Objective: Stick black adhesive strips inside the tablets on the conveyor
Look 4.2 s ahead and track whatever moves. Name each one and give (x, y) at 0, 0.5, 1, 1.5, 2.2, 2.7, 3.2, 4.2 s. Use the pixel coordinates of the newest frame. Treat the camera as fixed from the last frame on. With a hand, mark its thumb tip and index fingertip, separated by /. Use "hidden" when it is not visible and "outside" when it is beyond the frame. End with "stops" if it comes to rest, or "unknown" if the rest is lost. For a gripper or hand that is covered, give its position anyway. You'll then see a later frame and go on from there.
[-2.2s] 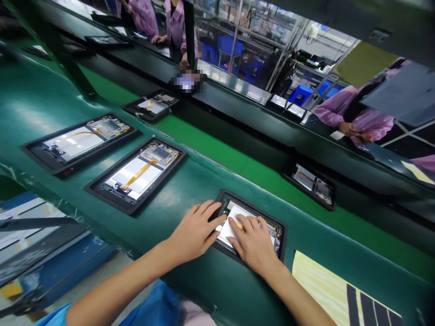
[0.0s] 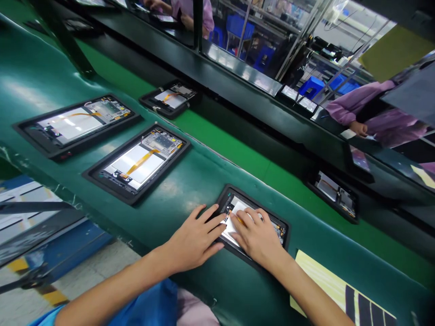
left hand: (224, 244)/(227, 227) (225, 247)/(227, 230) (224, 247)/(230, 229) (222, 245)/(227, 229) (222, 242)/(229, 231) (223, 242)/(229, 232) (209, 233)/(216, 229) (206, 230)/(219, 209)
right hand: (230, 232)/(229, 215) (228, 234)/(229, 216) (233, 234)/(230, 219) (231, 233)/(229, 218) (231, 209)/(231, 210) (233, 211)/(234, 212) (232, 212)/(234, 213) (226, 207)/(224, 205)

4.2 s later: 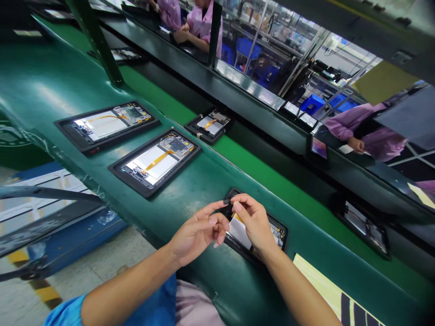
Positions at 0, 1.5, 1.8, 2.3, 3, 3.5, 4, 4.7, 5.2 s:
open tablet in black tray: (251, 230) (251, 230) (251, 230) (251, 230) (250, 226) (287, 184) (341, 190) stops
open tablet in taped black tray: (210, 124) (210, 124) (210, 124) (210, 124) (210, 124) (210, 124) (210, 124) (253, 147) (256, 177)
left hand: (217, 221)/(226, 205) (215, 227)/(223, 217) (223, 234)/(230, 220) (228, 236)/(233, 217) (226, 203)/(231, 187) (220, 193)/(223, 180) (224, 183)/(226, 174) (248, 158)/(243, 158) (222, 187)/(221, 180)
right hand: (234, 203)/(230, 203) (236, 214)/(236, 218) (237, 212)/(237, 215) (238, 209)/(237, 206) (240, 264)/(240, 250) (281, 200)/(279, 196) (270, 198)/(268, 192) (270, 197)/(268, 192) (284, 196)/(282, 189)

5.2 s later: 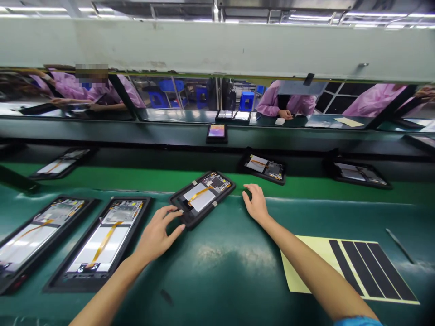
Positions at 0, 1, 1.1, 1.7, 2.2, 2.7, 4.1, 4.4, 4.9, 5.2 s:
open tablet in taped black tray: (203, 197) (220, 232) (225, 237) (233, 238) stops
left hand: (181, 224)/(181, 217) (188, 233)/(191, 222) (192, 236)/(196, 226) (204, 238)/(203, 231) (201, 235)/(205, 231) (210, 260)/(213, 239) (214, 264)/(212, 241) stops
right hand: (245, 192)/(242, 186) (240, 257)/(244, 256) (243, 268)/(247, 263) (219, 237)/(221, 241) (217, 237)/(218, 239) (217, 239)/(217, 240) (216, 249)/(211, 240) stops

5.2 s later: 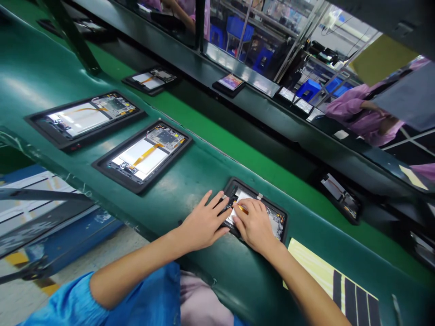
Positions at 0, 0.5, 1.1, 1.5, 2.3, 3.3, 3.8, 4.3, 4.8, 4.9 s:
small black adhesive strip: hidden hidden hidden hidden hidden hidden (192, 226) (192, 226) (201, 233) (203, 234)
left hand: (230, 230)/(232, 209) (229, 225)/(233, 204) (228, 224)/(234, 205) (228, 224)/(234, 206) (226, 221)/(235, 205) (162, 219)/(170, 210) (166, 214)/(172, 207) (165, 216)/(171, 207) (162, 218)/(168, 211) (166, 222)/(173, 217)
right hand: (236, 216)/(232, 206) (243, 212)/(237, 203) (240, 215)/(236, 207) (238, 217)/(234, 208) (239, 220)/(236, 208) (221, 225)/(218, 222) (191, 232)/(190, 234) (186, 241)/(186, 241) (205, 214)/(205, 218) (209, 216)/(207, 220)

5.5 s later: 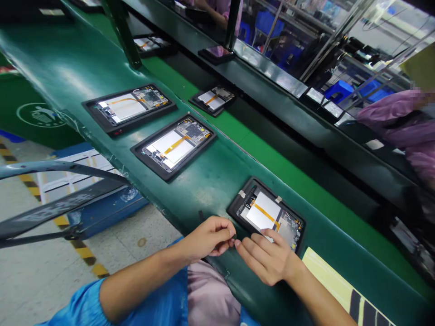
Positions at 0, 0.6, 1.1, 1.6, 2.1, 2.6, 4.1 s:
small black adhesive strip: (235, 239) (244, 223) (250, 221) (247, 204) hidden hidden hidden
left hand: (240, 231)/(231, 240) (247, 225)/(244, 234) (252, 227)/(251, 225) (240, 218)/(246, 212) (246, 220)/(251, 205) (250, 219)/(254, 201) unknown
right hand: (245, 254)/(233, 255) (249, 224)/(247, 227) (259, 220)/(257, 227) (255, 204)/(255, 208) (254, 200)/(254, 202) (263, 210)/(261, 206) (274, 191)/(273, 188)

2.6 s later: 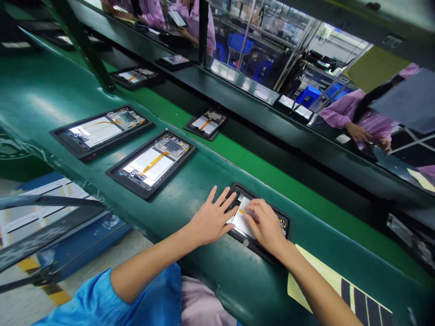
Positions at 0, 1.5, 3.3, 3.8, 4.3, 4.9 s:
open tablet in black tray: (207, 122) (207, 122) (207, 122) (207, 122) (207, 122) (236, 141)
right hand: (247, 215)/(245, 211) (258, 195)/(257, 191) (257, 192)/(256, 190) unknown

